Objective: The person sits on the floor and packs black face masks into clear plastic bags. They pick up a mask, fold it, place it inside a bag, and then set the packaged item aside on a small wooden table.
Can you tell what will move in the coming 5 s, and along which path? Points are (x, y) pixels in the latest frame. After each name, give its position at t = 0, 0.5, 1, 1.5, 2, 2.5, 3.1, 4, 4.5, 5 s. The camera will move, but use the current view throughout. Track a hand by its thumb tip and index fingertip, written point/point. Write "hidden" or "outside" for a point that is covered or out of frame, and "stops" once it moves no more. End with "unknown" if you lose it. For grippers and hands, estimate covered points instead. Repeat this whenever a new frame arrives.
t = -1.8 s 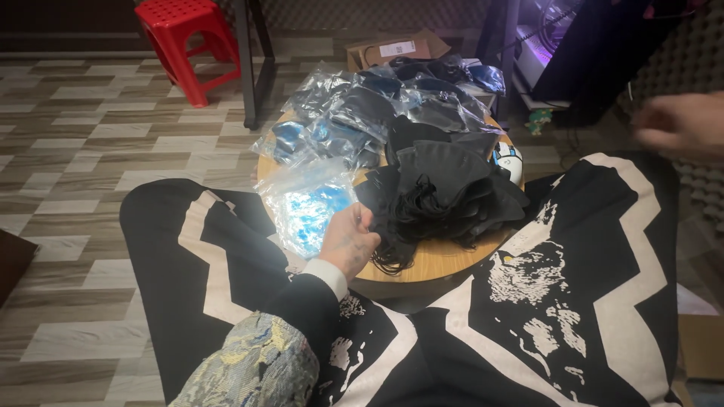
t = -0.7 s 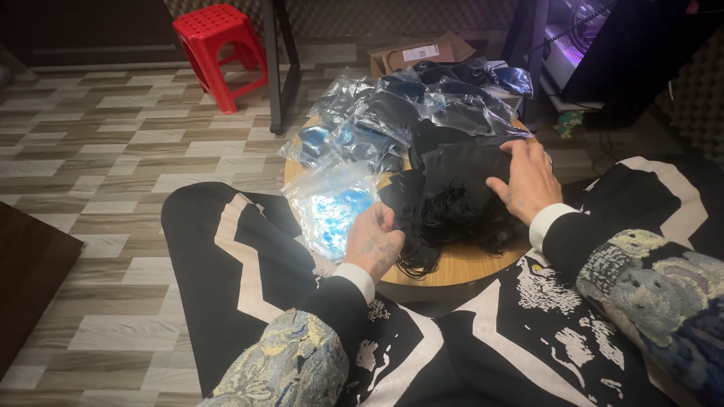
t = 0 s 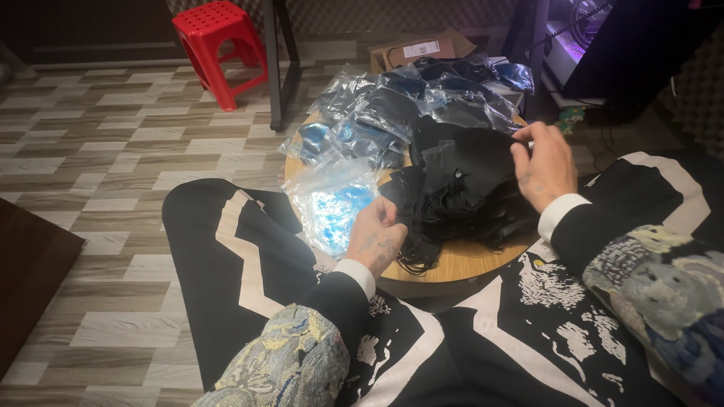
black face mask: (484, 167) (461, 195) (411, 218) (413, 216) (415, 219) (404, 215) hidden hidden hidden hidden
black face mask: hidden hidden hidden (474, 173) (474, 174) (491, 175) (423, 223) (429, 226) (425, 233) (413, 229)
left hand: (399, 234)/(395, 226) (419, 186)/(412, 199) (414, 211)/(400, 215) (415, 210)/(404, 213) (415, 213)/(406, 218) (396, 202)/(384, 211) (427, 197)/(423, 217) (392, 181)/(413, 177) (426, 201)/(421, 218) (402, 206)/(396, 215)
right hand: (517, 148)/(518, 140) (487, 187)/(484, 180) (472, 187)/(472, 179) (486, 178)/(501, 146) (500, 168)/(511, 149) (527, 157)/(526, 149) (449, 210)/(454, 204) (449, 205)/(438, 214) (445, 210)/(438, 216) (484, 177)/(492, 157)

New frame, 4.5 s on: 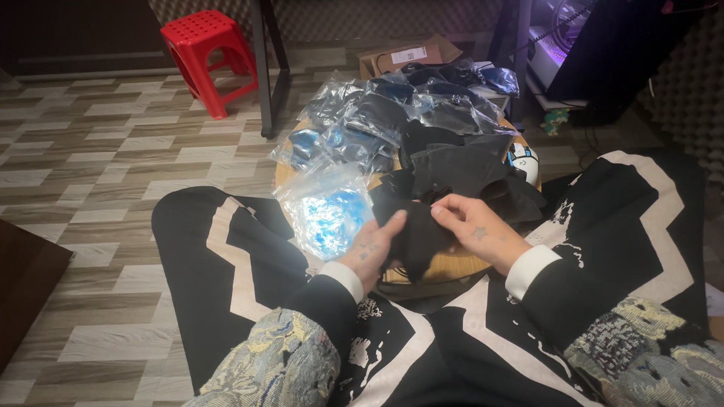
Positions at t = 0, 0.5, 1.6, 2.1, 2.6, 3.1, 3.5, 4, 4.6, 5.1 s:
black face mask: (414, 234) (402, 231) (399, 231) hidden hidden hidden hidden hidden hidden hidden
black face mask: hidden (456, 176) (488, 163) (405, 231) (414, 234) (416, 226) (417, 231) (403, 230) stops
black face mask: hidden hidden hidden hidden hidden hidden hidden (456, 172) (456, 172) (485, 168)
left hand: (413, 202)/(410, 219) (390, 208)/(385, 217) (386, 207)/(379, 219) (415, 202)/(412, 210) (399, 192)/(391, 217) (369, 183)/(394, 177) (397, 182)/(426, 185) (389, 207)/(381, 220) stops
right hand: (433, 211)/(427, 217) (471, 177)/(478, 158) (522, 139)/(519, 135) (434, 217)/(434, 207) (439, 216)/(442, 207) (442, 208)/(430, 218) (438, 208)/(430, 216) (456, 189)/(458, 180) (481, 179)/(494, 151) (514, 143)/(512, 138)

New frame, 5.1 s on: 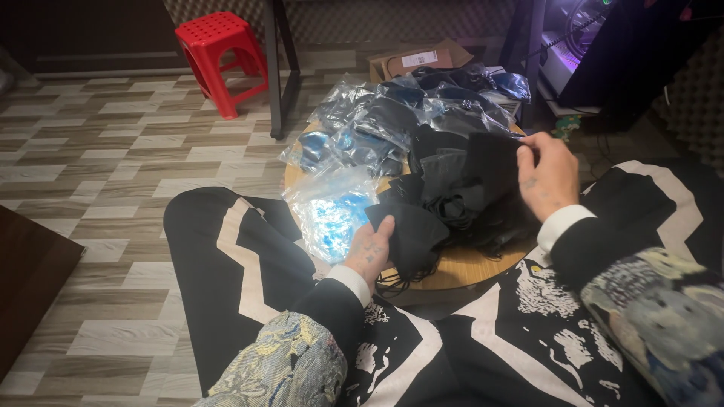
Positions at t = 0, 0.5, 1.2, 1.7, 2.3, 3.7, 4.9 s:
black face mask: (494, 173) (418, 233) (423, 236) (424, 229) (423, 235) (409, 230) hidden
black face mask: hidden hidden hidden hidden (474, 177) (473, 178) (424, 231)
left hand: (394, 213)/(388, 223) (409, 198)/(403, 213) (409, 195)/(406, 221) (383, 184)/(405, 180) (425, 213)/(419, 226) (395, 212)/(392, 221) (432, 207)/(433, 226)
right hand: (523, 149)/(521, 144) (444, 218)/(436, 203) (448, 213)/(448, 209) (449, 210)/(438, 215) (442, 213)/(435, 216) (503, 171)/(511, 161) (447, 215)/(449, 208)

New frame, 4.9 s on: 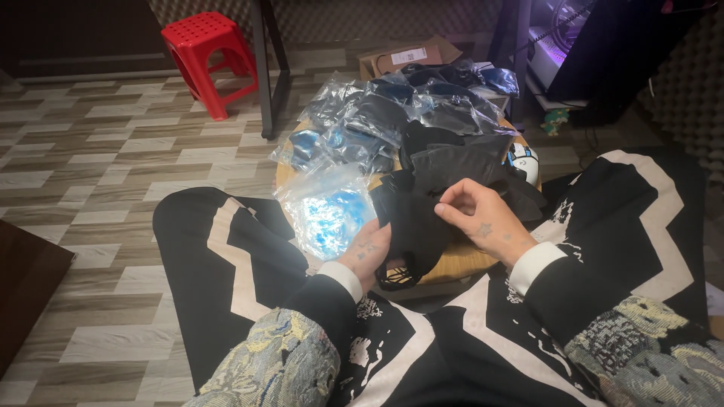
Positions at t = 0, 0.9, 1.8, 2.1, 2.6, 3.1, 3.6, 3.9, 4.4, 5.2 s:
black face mask: (414, 227) (413, 228) (403, 227) (402, 227) (404, 225) (402, 228) (391, 219) hidden hidden hidden
black face mask: hidden hidden hidden (453, 173) (453, 173) (466, 169) (473, 175) (398, 226) (409, 230) (412, 229)
left hand: (421, 203)/(423, 221) (374, 183)/(402, 177) (388, 209)/(387, 221) (390, 208)/(386, 218) (398, 206)/(395, 216) (390, 210)/(385, 219) (376, 207)/(373, 214) (397, 209)/(395, 210) (380, 174)/(395, 204) (374, 182)/(406, 182)
right hand: (437, 210)/(440, 203) (437, 205)/(427, 214) (449, 200)/(448, 199) (465, 180)/(467, 170) (469, 186)/(486, 152) (491, 156)/(496, 145) (505, 155)/(502, 151) (430, 207)/(423, 199) (438, 214)/(442, 205) (435, 206)/(426, 218)

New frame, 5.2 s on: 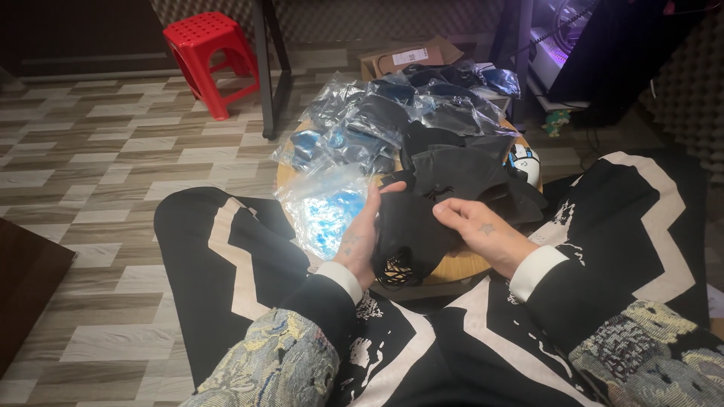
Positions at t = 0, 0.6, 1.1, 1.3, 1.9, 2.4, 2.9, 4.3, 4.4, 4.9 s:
black face mask: (413, 230) (405, 225) (405, 226) (405, 227) (390, 220) hidden hidden hidden hidden hidden
black face mask: hidden (453, 174) (453, 174) (461, 176) (475, 178) (406, 229) (413, 232) (415, 231) (410, 228) (403, 223)
left hand: (375, 182)/(407, 183) (389, 206)/(386, 215) (392, 204)/(389, 216) (391, 207)/(389, 216) (369, 204)/(366, 212) (405, 203)/(403, 211) (388, 180)/(405, 209) (404, 203)/(402, 216) (392, 204)/(390, 217) (383, 203)/(383, 214)
right hand: (436, 207)/(427, 219) (465, 183)/(466, 180) (470, 185)/(472, 176) (482, 175)/(484, 164) (506, 162)/(506, 154) (442, 215)/(440, 202) (444, 217)/(447, 208) (436, 208)/(434, 212) (448, 205)/(449, 207) (468, 181)/(468, 174)

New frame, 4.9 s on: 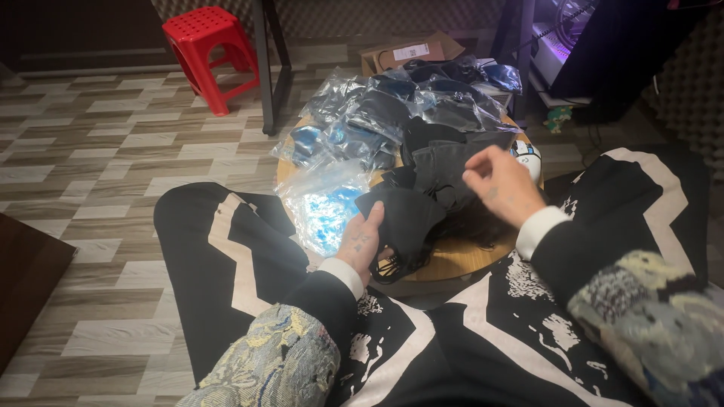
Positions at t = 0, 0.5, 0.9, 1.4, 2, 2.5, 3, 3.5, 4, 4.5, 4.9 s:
black face mask: (455, 168) (455, 168) (461, 169) (477, 156) (406, 226) (412, 224) (415, 227) (413, 226) (412, 228) (403, 223) (405, 223)
left hand: (382, 199)/(382, 210) (386, 198)/(383, 208) (385, 199)/(385, 209) (383, 198)/(380, 210) (389, 196)/(386, 208) (383, 173)/(399, 204) (391, 187)/(399, 208) (381, 182)/(410, 178) (400, 203)/(400, 219) (389, 204)/(388, 217) (389, 204)/(388, 216)
right hand: (467, 177)/(468, 170) (471, 180)/(483, 144) (487, 161)/(491, 142) (509, 131)/(511, 124) (426, 210)/(422, 204) (438, 205)/(441, 198) (435, 202)/(432, 207) (435, 202)/(425, 216) (437, 200)/(434, 206) (470, 174)/(475, 159) (473, 185)/(484, 151)

